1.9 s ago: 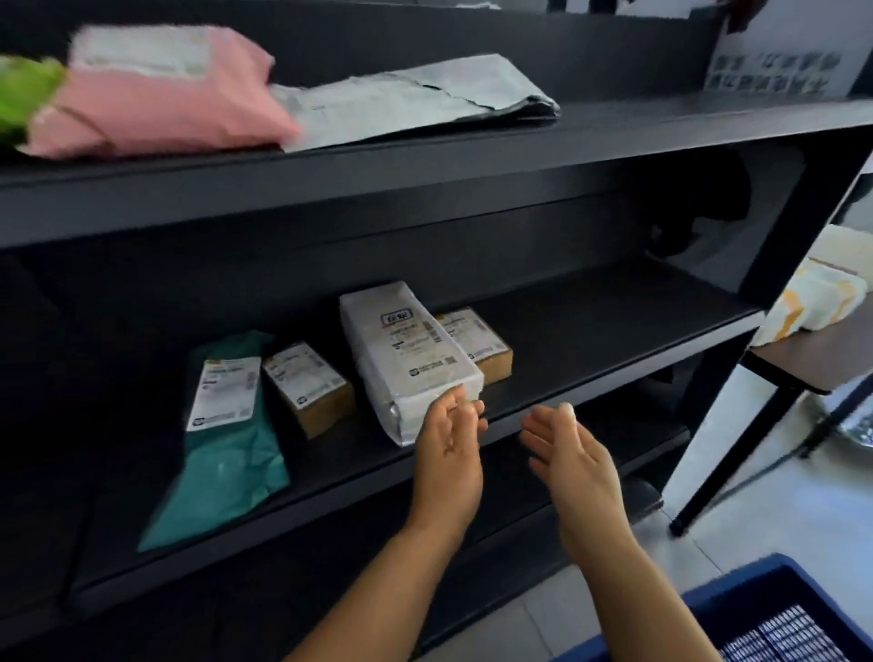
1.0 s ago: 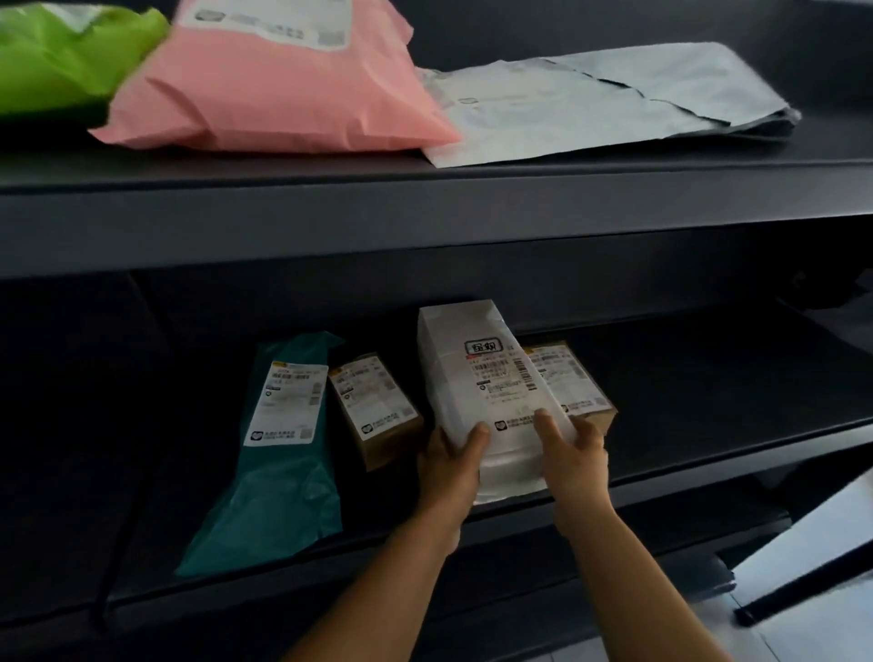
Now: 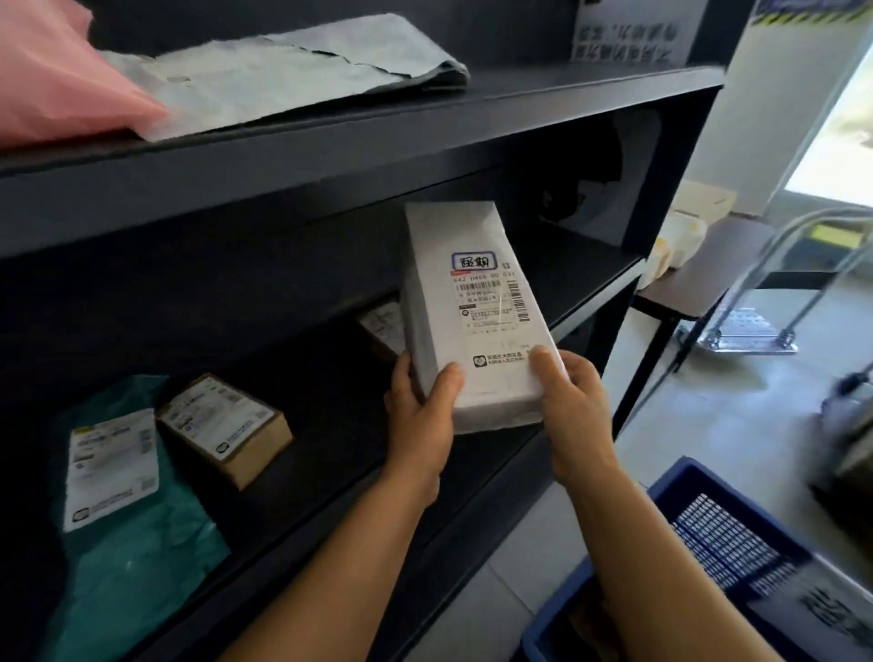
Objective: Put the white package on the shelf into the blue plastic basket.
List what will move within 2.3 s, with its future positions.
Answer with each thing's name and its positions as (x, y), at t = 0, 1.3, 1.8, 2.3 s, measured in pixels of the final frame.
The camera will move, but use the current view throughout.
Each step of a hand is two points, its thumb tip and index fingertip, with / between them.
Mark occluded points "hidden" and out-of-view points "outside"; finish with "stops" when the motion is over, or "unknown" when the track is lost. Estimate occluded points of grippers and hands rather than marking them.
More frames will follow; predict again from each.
white box-shaped package with blue stamp: (477, 314) outside outside (683, 649)
left hand: (463, 367)/(422, 336) outside (719, 653)/(689, 627) (655, 608)/(638, 593)
right hand: (541, 348)/(538, 350) outside outside outside

